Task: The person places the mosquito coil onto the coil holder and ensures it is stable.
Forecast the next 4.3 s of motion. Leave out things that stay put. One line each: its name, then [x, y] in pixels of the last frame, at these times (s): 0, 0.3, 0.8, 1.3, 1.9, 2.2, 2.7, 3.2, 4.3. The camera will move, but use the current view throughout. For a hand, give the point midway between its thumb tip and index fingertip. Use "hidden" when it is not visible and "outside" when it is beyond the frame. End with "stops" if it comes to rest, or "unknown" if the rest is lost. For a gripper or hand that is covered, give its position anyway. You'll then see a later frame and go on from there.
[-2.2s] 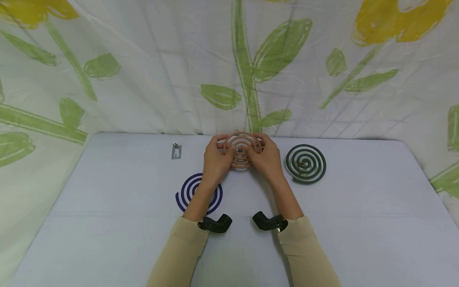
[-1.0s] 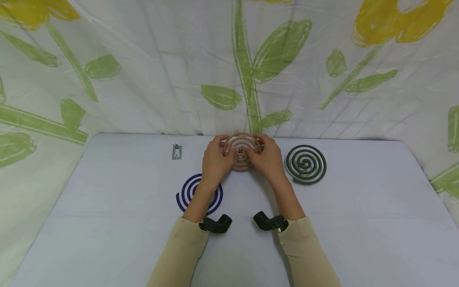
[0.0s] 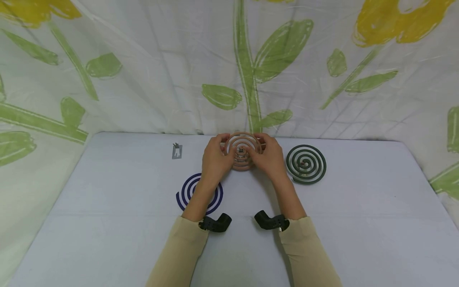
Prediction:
left hand: [229, 141] [229, 142] [229, 141] [227, 138] [217, 148] [213, 159] [192, 182] [186, 194] [188, 197]
right hand: [248, 141] [248, 141] [249, 141] [250, 136] [240, 134] [231, 139] [212, 166] [201, 187] [207, 193]

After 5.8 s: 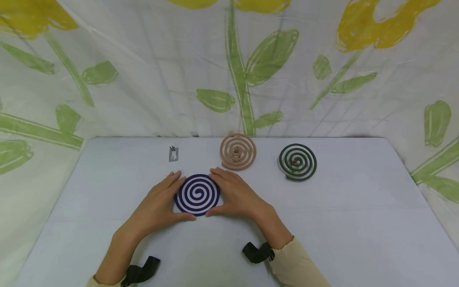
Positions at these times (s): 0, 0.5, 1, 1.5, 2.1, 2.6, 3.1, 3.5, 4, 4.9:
purple mosquito coil: [197, 195] [198, 195] [197, 194] [198, 194] [196, 193] [195, 190] [196, 186] [194, 185] [191, 182] [175, 164]

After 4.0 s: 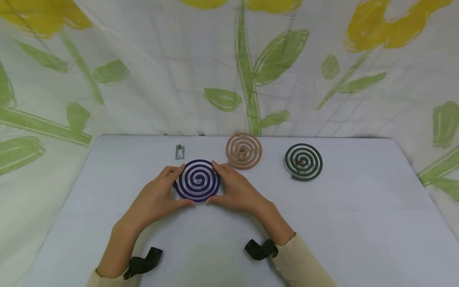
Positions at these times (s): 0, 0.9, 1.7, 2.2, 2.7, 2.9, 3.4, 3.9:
purple mosquito coil: [197, 180] [183, 162] [177, 150] [173, 144] stops
left hand: [186, 183] [171, 165] [166, 152] [160, 141] [158, 134] [160, 134] stops
right hand: [207, 181] [192, 163] [185, 150] [182, 143] [181, 141] [182, 141] [182, 135] [182, 133]

